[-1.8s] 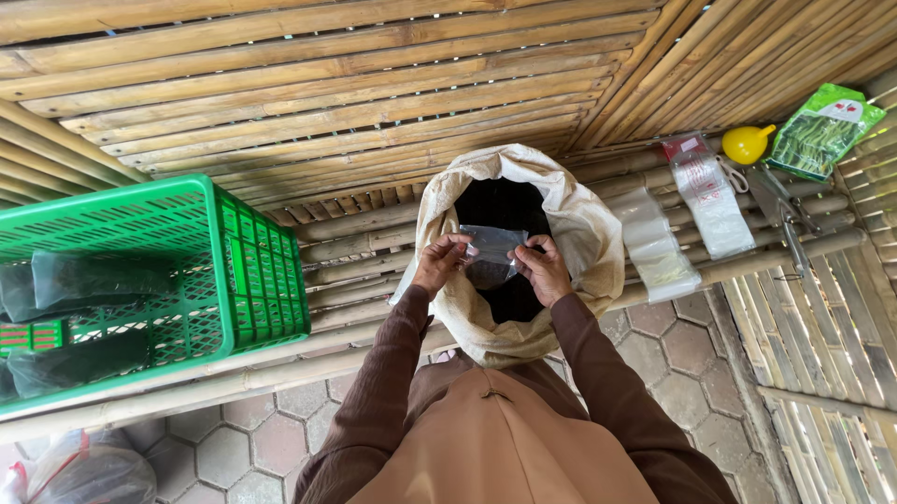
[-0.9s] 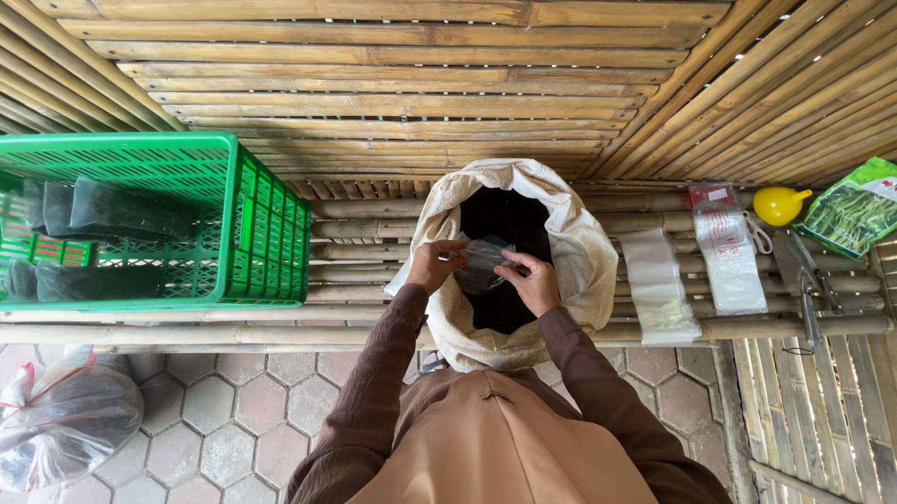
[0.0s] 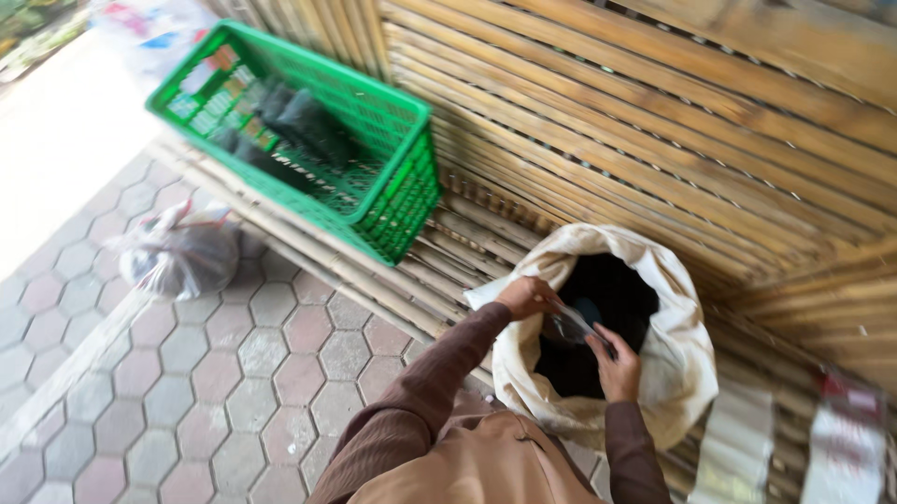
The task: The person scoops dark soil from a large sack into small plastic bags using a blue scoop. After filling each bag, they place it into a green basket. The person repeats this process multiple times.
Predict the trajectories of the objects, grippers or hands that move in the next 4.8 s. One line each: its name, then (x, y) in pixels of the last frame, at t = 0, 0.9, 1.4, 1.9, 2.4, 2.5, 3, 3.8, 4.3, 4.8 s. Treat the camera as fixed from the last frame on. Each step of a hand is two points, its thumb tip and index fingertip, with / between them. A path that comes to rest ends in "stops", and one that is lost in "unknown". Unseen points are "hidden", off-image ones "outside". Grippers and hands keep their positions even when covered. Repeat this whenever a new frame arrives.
small clear plastic bag of soil: (569, 328) (429, 238) (166, 97) (258, 114) (293, 166) (297, 172) (295, 172) (270, 135) stops
left hand: (556, 312)/(560, 303) (404, 216)/(407, 203) (175, 87)/(171, 82) (241, 120)/(245, 121) (271, 170)/(274, 173) (276, 174)/(277, 179) (284, 170)/(279, 168) (282, 91)/(283, 62) (303, 109)/(313, 78) (329, 158)/(347, 125)
right hand: (590, 338)/(596, 325) (483, 222)/(482, 212) (238, 71)/(236, 65) (277, 104)/(275, 102) (280, 146)/(283, 146) (276, 148)/(278, 148) (278, 150)/(273, 140) (291, 87)/(296, 63) (313, 112)/(325, 82) (338, 159)/(357, 132)

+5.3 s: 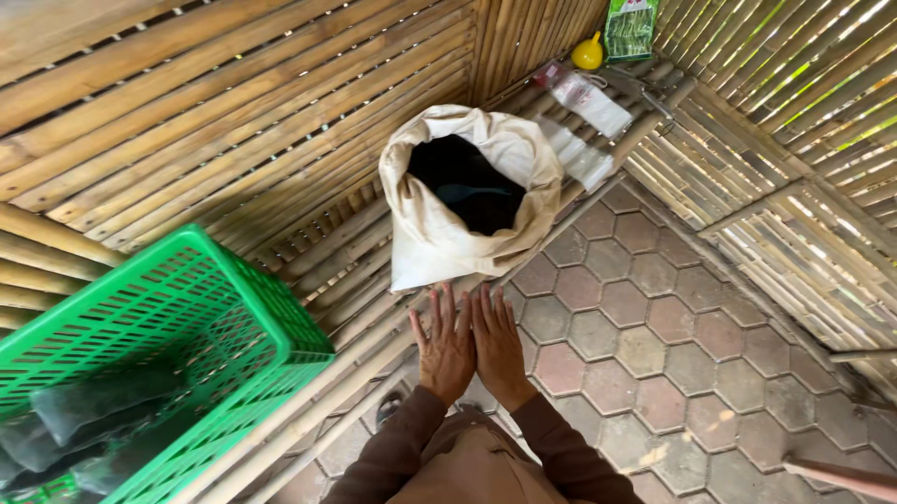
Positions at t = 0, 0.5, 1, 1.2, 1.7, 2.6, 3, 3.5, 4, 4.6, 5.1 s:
small clear plastic bag: hidden hidden hidden hidden hidden (589, 122) (591, 128) (601, 113) (649, 79) (566, 112) (539, 152)
left hand: (469, 332)/(464, 293) (595, 277)/(595, 241) (648, 192)/(649, 160) (650, 173)/(651, 142) (657, 136)/(644, 112) (611, 168)/(598, 154) (615, 168)/(595, 144) (622, 145)/(592, 132) (648, 105)/(636, 104) (555, 135)/(550, 138) (534, 125)/(518, 117)
right hand: (472, 330)/(476, 294) (596, 275)/(606, 243) (652, 192)/(661, 161) (654, 173)/(661, 145) (663, 131)/(656, 107) (616, 161)/(607, 150) (612, 149)/(611, 148) (621, 101)/(617, 101) (676, 39)/(667, 37) (599, 74)/(580, 65) (539, 124)/(536, 119)

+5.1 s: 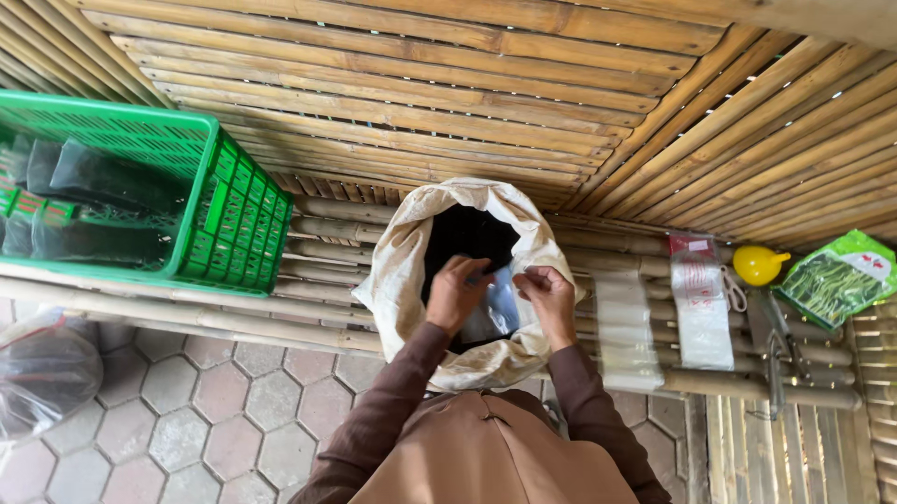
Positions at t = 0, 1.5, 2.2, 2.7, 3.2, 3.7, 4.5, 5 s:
small clear plastic bag: (495, 302) (417, 273) (416, 261) (416, 261) (413, 262) (413, 264) (462, 297) (456, 284)
blue plastic scoop: hidden (464, 275) (479, 301) (487, 245) (490, 257) (472, 280) (502, 289) (479, 292)
left hand: (493, 279)/(486, 259) (401, 266)/(404, 243) (393, 257)/(402, 231) (395, 256)/(404, 229) (390, 254)/(397, 227) (389, 258)/(394, 228) (463, 285)/(473, 268) (477, 297)/(488, 275)
right hand: (519, 278)/(524, 271) (479, 297)/(489, 296) (499, 320)/(501, 324) (505, 259)/(503, 259) (504, 273)/(498, 255) (484, 284)/(476, 275) (531, 303)/(521, 291) (491, 304)/(487, 298)

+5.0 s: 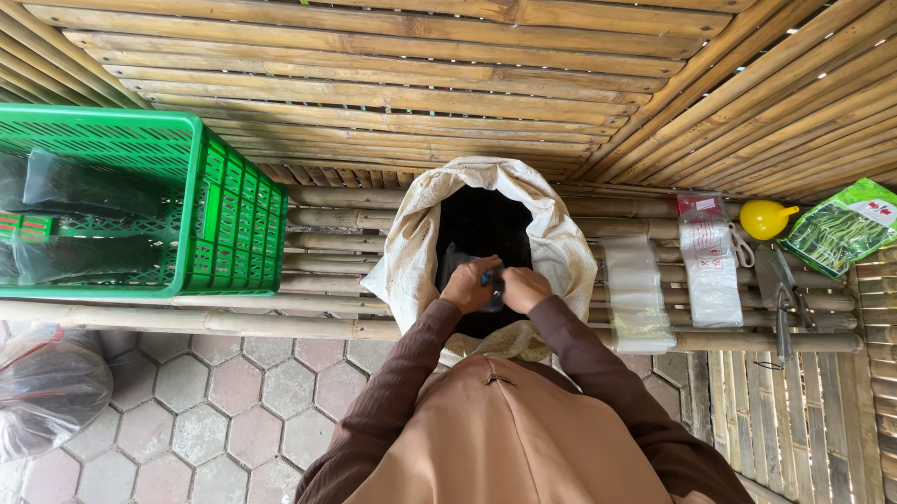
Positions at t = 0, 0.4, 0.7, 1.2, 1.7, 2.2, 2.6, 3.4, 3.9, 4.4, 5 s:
small clear plastic bag: (467, 272) (464, 252) (466, 241) (472, 206) (456, 221) (457, 217) (469, 233) (487, 236) (468, 227) (464, 221) (459, 243)
blue plastic scoop: (489, 277) (472, 255) (519, 221) (494, 249) (474, 271) (489, 275) (528, 268) (492, 241) (515, 200) (496, 218) (499, 248)
left hand: (490, 283)/(499, 260) (456, 262)/(461, 237) (452, 247)/(456, 217) (448, 215)/(460, 173) (434, 224)/(440, 185) (432, 222)/(435, 183) (455, 237)/(460, 197) (487, 257)/(489, 215) (455, 234)/(451, 196) (446, 234)/(451, 192) (432, 250)/(443, 236)
right hand: (505, 288)/(499, 283) (495, 264)/(497, 269) (551, 251)/(549, 239) (508, 249)/(507, 247) (491, 279)/(478, 270) (521, 282)/(507, 272) (569, 284)/(553, 271) (516, 254)/(513, 253) (553, 231)/(553, 217) (501, 238)/(502, 231) (514, 258)/(513, 250)

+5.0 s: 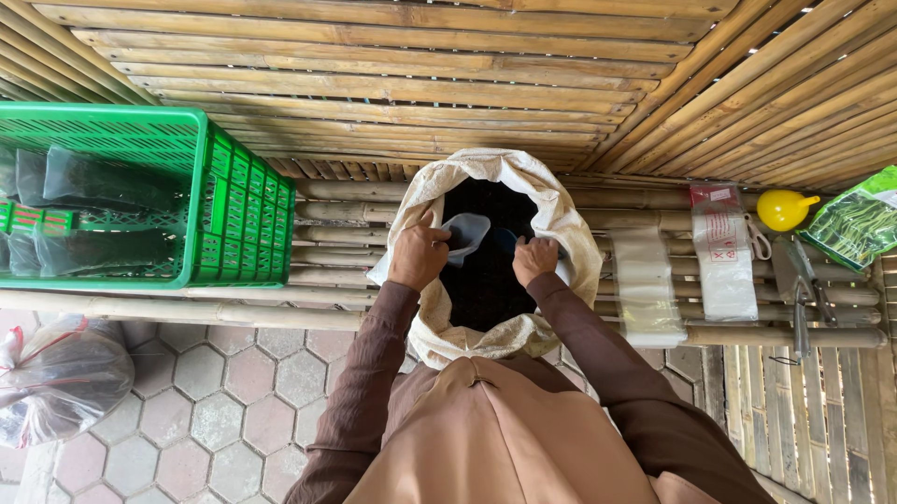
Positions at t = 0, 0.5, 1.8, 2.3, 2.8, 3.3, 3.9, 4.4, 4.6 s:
small clear plastic bag: (464, 237) (454, 241) (493, 234) (473, 228) (473, 225) (469, 230) stops
blue plastic scoop: (506, 241) (499, 273) (501, 236) (482, 214) (537, 242) (502, 242) (525, 251) (507, 264) (506, 251)
left hand: (437, 243)/(448, 229) (430, 238)/(438, 213) (484, 253)/(487, 209) (459, 225)/(456, 187) (457, 231)/(458, 189) (452, 240)/(453, 198) stops
right hand: (521, 252)/(521, 243) (520, 281)/(506, 272) (527, 247)/(523, 245) (524, 235)/(527, 237) (536, 268)/(546, 255) (512, 268)/(514, 262) (535, 273)/(532, 262) (515, 272)/(510, 267) (525, 264)/(519, 256)

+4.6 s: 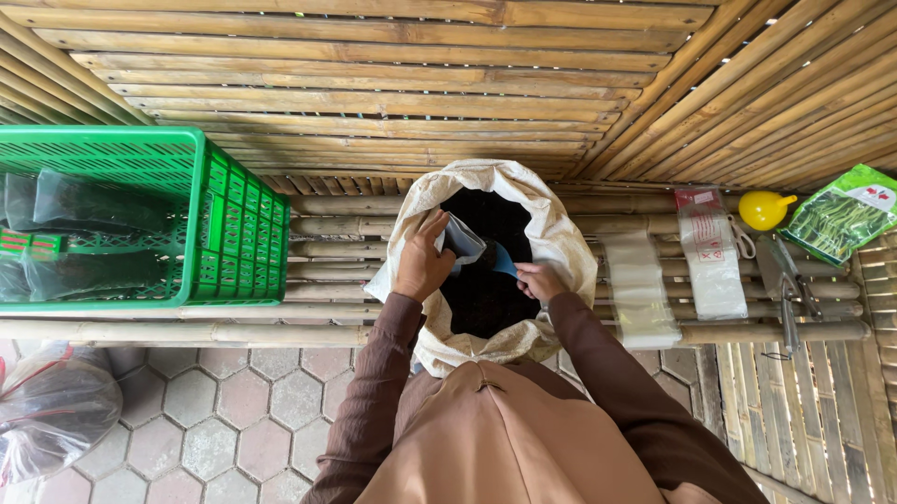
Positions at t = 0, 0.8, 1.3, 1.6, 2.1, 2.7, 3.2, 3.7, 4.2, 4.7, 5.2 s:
small clear plastic bag: (462, 241) (480, 250) (478, 242) (466, 236) (467, 234) (460, 238) (465, 240) (479, 244) (485, 248) (470, 237) (470, 234)
blue plastic scoop: (499, 260) (501, 251) (480, 245) (492, 228) (500, 264) (497, 264) (497, 266) (531, 222) (502, 251) (476, 238) (511, 226)
left hand: (445, 253)/(447, 212) (479, 266)/(479, 219) (475, 261)/(472, 218) (458, 243)/(452, 202) (454, 245)/(449, 201) (444, 252)/(441, 206) (449, 252)/(448, 207) (467, 259)/(468, 212) (479, 264)/(482, 216) (466, 251)/(461, 207) (456, 248)/(452, 201)
right hand: (518, 273)/(512, 265) (533, 261)/(522, 257) (507, 261)/(501, 248) (531, 259)/(525, 239) (506, 285)/(505, 280) (509, 278)/(504, 269) (514, 278)/(510, 272) (566, 247)/(559, 235) (521, 259)/(520, 260) (504, 254)/(502, 248) (543, 258)/(544, 253)

